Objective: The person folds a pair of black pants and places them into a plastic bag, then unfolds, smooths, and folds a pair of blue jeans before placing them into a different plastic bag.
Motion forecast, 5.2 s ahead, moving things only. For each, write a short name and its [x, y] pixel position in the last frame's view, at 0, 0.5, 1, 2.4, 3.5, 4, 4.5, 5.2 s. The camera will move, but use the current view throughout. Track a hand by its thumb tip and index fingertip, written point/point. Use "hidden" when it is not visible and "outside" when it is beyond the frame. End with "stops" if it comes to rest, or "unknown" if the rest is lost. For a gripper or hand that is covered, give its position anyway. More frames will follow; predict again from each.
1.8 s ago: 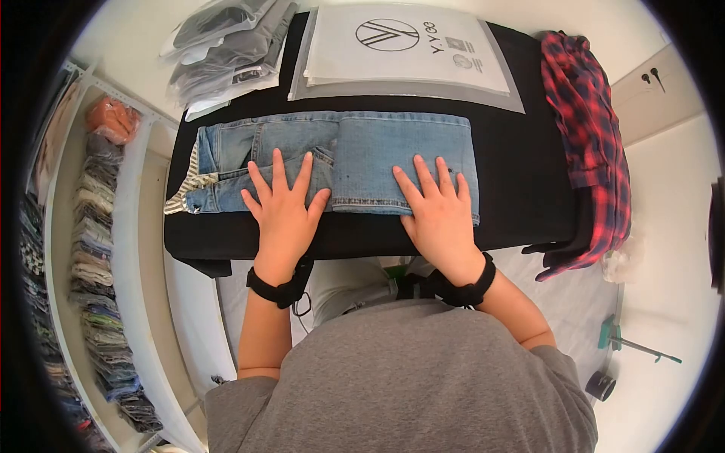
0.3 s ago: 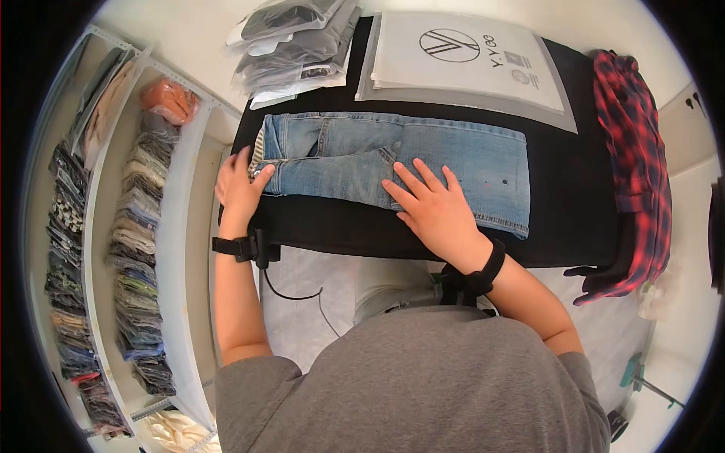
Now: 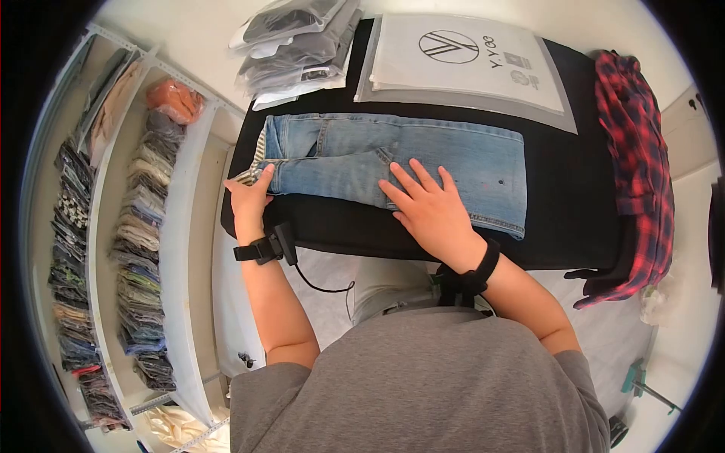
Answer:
blue jeans with striped waistband: [385, 162] [408, 147] [478, 167] [466, 165] [460, 170] [487, 141] [502, 161] [532, 215]
left hand: [271, 165]/[233, 175] [313, 111]/[268, 97] [493, 209]/[522, 190] [452, 185]/[462, 155] [411, 161]/[424, 156] [412, 153]/[426, 135] [450, 219]/[435, 173] [379, 80]/[381, 69]
right hand: [400, 213]/[387, 184] [402, 215]/[392, 186] [560, 172]/[529, 168] [528, 168]/[531, 172] [520, 189]/[535, 172] [579, 191]/[529, 156] [568, 193]/[553, 161] [575, 220]/[564, 201]

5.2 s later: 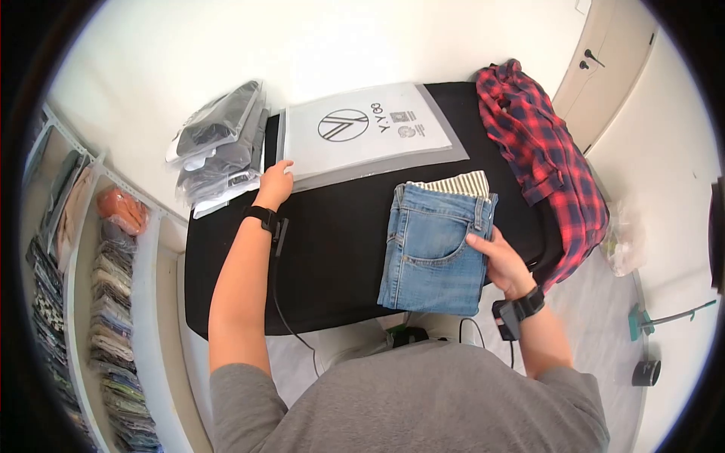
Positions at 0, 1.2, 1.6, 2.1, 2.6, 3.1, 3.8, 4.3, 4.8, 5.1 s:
blue jeans with striped waistband: [437, 243] [550, 244] [535, 251] [543, 251] [529, 256] [528, 259] [527, 264] [452, 265] [425, 276] [426, 269]
translucent plastic bag with logo: [366, 129] [384, 147] [383, 146] [413, 170] [415, 172] [415, 173] [421, 173] [412, 169] stops
left hand: [290, 173]/[290, 163] [329, 198]/[338, 185] [331, 185]/[329, 187] [404, 247]/[399, 238] [401, 241]/[394, 238] [429, 250]/[448, 230] [407, 254]/[402, 228] [376, 235]/[377, 231] [360, 219]/[375, 189] [368, 228]/[383, 191]
right hand: [473, 231]/[464, 220] [586, 264]/[565, 249] [570, 269]/[551, 254] [578, 270]/[559, 255] [565, 272]/[547, 257] unknown

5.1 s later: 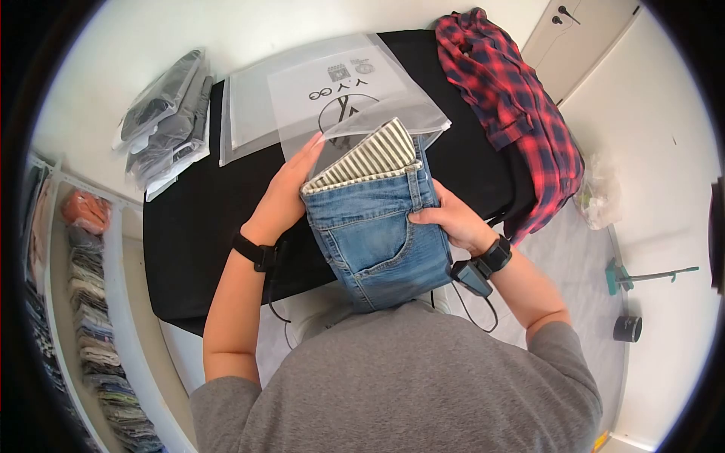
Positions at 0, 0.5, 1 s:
left hand: [312, 181]/[324, 138] [307, 171]/[316, 128] [300, 163]/[318, 110]
right hand: [413, 215]/[402, 181] [403, 201]/[391, 180] [400, 200]/[388, 182]

